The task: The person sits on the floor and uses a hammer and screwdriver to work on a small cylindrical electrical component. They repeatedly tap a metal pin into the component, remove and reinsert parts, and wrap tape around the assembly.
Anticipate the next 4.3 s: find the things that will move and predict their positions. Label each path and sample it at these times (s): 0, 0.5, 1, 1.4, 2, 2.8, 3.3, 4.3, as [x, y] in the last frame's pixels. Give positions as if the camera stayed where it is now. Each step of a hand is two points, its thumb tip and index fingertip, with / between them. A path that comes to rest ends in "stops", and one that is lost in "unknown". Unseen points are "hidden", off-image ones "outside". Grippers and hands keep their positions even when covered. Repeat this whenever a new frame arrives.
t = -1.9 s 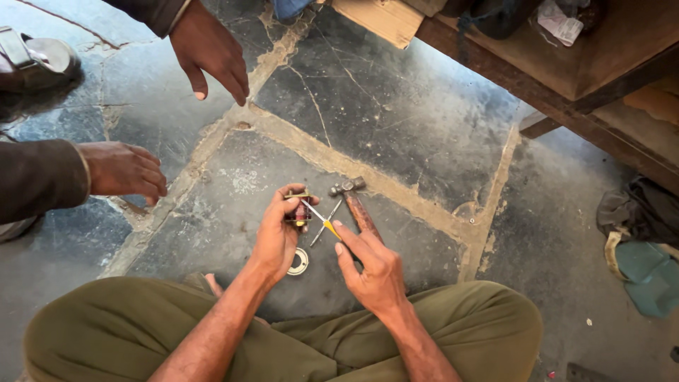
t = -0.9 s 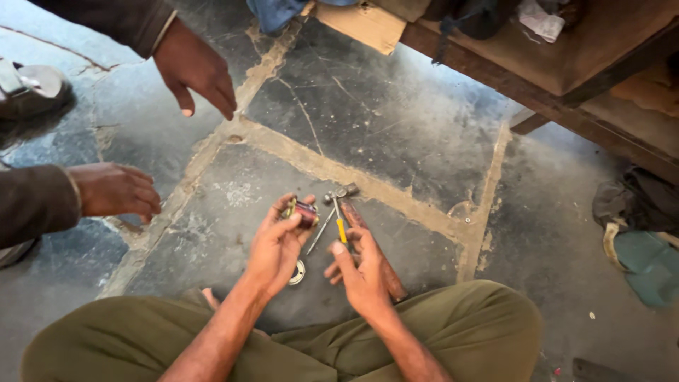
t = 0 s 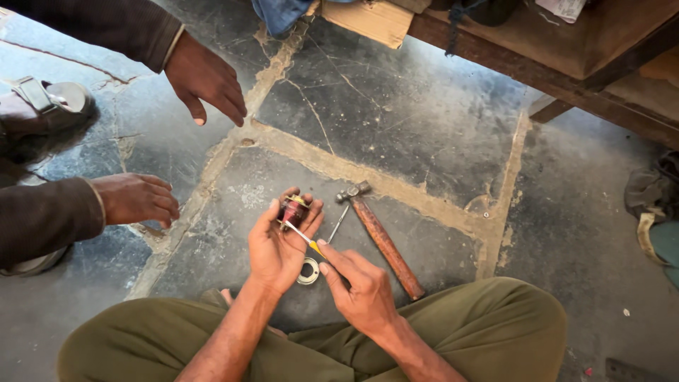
copper wire coil spool: [294, 212] [293, 214] [299, 214] [321, 216] [301, 211] [340, 235] [347, 224] [315, 206]
green and yellow screwdriver: [315, 247] [324, 255] [327, 248] [338, 239] [378, 212] [375, 233] [372, 251] [372, 251]
left hand: [274, 204]/[294, 191] [274, 202]/[292, 192] [282, 205]/[296, 196] [301, 206]/[320, 195] [287, 205]/[301, 195] [331, 223]/[345, 210] [337, 237]/[339, 218] [303, 227]/[299, 188]
right hand: [323, 265]/[321, 242] [330, 268]/[327, 247] [335, 265]/[334, 243] [340, 256]/[349, 234] [381, 223]/[389, 218] [362, 234]/[363, 226] [402, 219]/[401, 211] [554, 211]/[554, 208]

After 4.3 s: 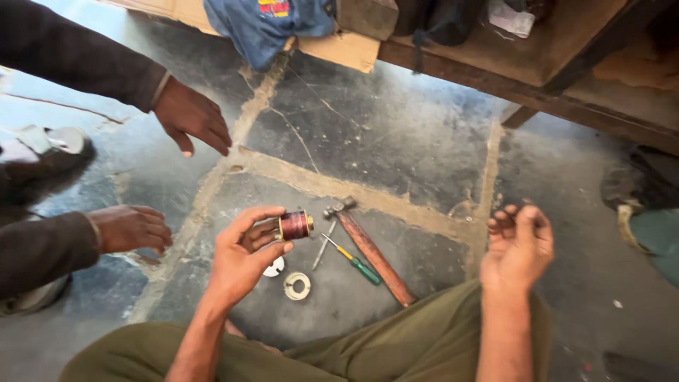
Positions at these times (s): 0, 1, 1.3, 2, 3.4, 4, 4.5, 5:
copper wire coil spool: [296, 225] [239, 205] [234, 212] [235, 250] [288, 260] [294, 263] [318, 244] [328, 242]
left hand: [287, 246]/[280, 209] [218, 234]/[221, 217] [216, 231]/[225, 218] [228, 267]/[243, 248] [286, 274]/[291, 252] [294, 276]/[296, 252] [277, 254]/[287, 237] [280, 241]/[278, 219]
right hand: [528, 210]/[528, 207] [503, 211]/[493, 204] [474, 213]/[464, 203] [395, 227]/[384, 210] [287, 293]/[301, 248] [298, 284]/[308, 250] [320, 262]/[336, 230] [330, 261]/[343, 230]

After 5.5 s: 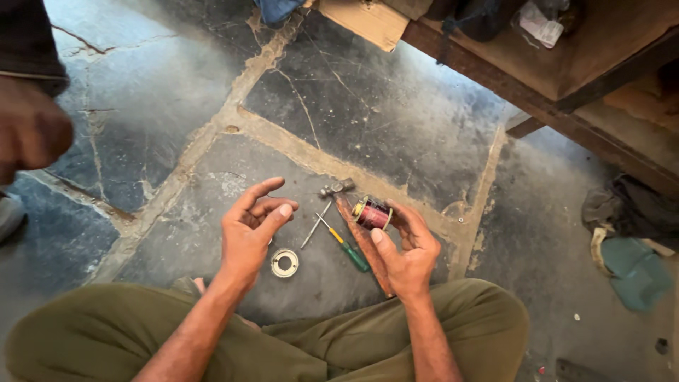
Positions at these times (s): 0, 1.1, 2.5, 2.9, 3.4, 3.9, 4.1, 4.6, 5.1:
copper wire coil spool: [372, 214] [376, 210] [387, 214] [380, 216] [334, 233] [336, 234] [331, 233] [332, 223] [340, 224]
left hand: [287, 210]/[280, 180] [294, 214]/[251, 170] [335, 261]/[338, 234] [339, 268]/[343, 217] [317, 233]/[331, 212] [318, 237]/[327, 208] [314, 236]/[321, 206] [325, 242]/[317, 202] [327, 243]/[324, 209]
right hand: [378, 231]/[393, 203] [381, 225]/[394, 198] [392, 227]/[403, 201] [391, 230]/[395, 203] [333, 251]/[362, 214] [332, 252]/[365, 215] [333, 251]/[355, 212] [340, 238]/[341, 207] [366, 223]/[346, 209]

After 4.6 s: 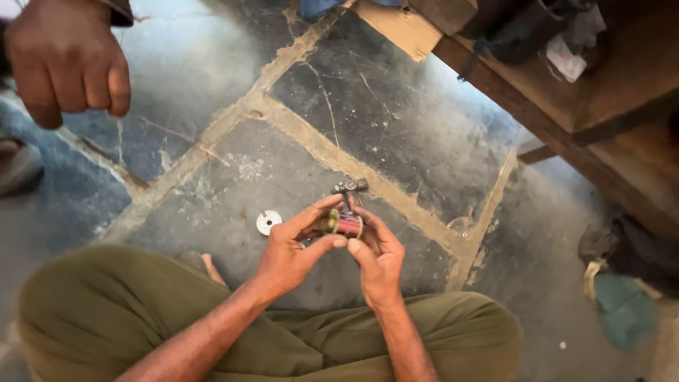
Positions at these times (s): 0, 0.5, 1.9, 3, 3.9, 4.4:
copper wire coil spool: [346, 224] [354, 226] [328, 239] [351, 231] [351, 229] [338, 220]
left hand: [337, 241]/[335, 200] [342, 243]/[344, 209] [325, 256]/[333, 215] [350, 248]/[351, 213] [344, 245]/[344, 211] [331, 231]/[331, 205]
right hand: [352, 240]/[356, 209] [378, 229]/[358, 212] [359, 245]/[339, 235] [344, 276]/[362, 232] [346, 270]/[375, 225] [346, 260]/[364, 225]

